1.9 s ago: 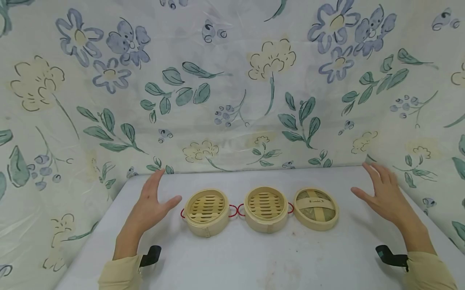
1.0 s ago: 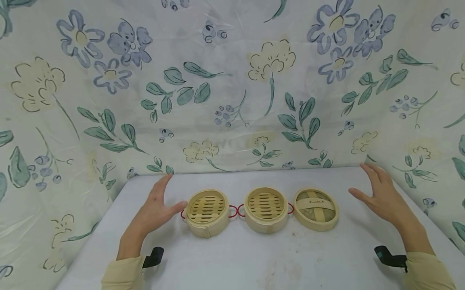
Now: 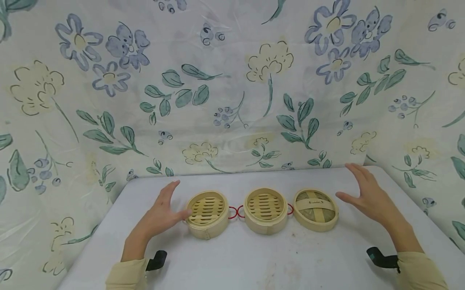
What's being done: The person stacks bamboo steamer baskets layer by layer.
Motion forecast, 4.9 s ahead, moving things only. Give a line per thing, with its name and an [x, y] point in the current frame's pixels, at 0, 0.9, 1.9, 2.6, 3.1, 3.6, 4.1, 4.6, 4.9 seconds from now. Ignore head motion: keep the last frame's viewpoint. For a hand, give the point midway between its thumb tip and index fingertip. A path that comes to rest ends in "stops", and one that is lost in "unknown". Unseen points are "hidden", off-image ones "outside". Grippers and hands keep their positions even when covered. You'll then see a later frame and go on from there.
right hand: [328, 179] [310, 183] [286, 196] [265, 203] [260, 204] [253, 206] stops

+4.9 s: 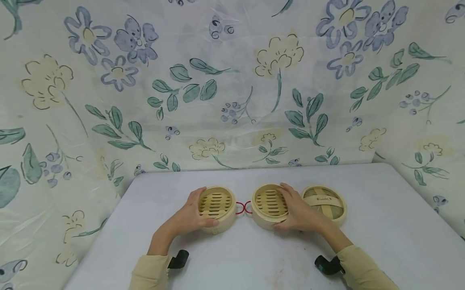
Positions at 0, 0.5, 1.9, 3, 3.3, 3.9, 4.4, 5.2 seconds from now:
bamboo steamer basket with red handles: [272, 206] [272, 206] [270, 198] [248, 189] [240, 188] [230, 192] [220, 195] [214, 197]
right hand: [262, 205] [261, 203] [260, 195] [239, 186] [231, 185] [220, 189] [213, 192] [206, 194]

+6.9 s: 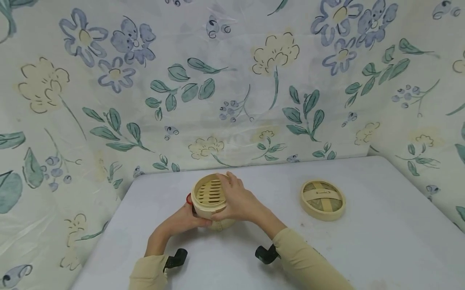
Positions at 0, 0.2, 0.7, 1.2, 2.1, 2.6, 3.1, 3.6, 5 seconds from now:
right hand: [203, 194] [205, 194] [216, 192] [228, 192] [253, 193] [274, 190] [294, 192] [302, 193] [312, 199]

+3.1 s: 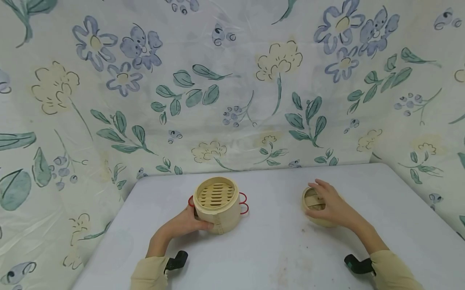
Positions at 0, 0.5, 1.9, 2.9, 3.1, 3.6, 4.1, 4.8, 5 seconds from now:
right hand: [295, 197] [303, 198] [313, 205] [312, 203] [311, 202] [311, 199] stops

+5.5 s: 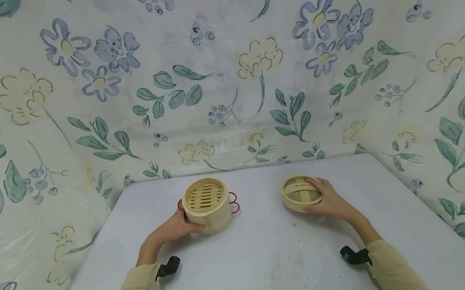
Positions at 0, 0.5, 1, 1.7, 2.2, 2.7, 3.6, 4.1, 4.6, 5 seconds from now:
woven bamboo steamer lid: [303, 193] [299, 193] [284, 187] [265, 181] [251, 183] [235, 187] [217, 191] [206, 192] stops
right hand: [292, 192] [288, 192] [274, 186] [255, 181] [242, 184] [227, 186] [208, 191] [198, 192] [194, 193] [193, 192]

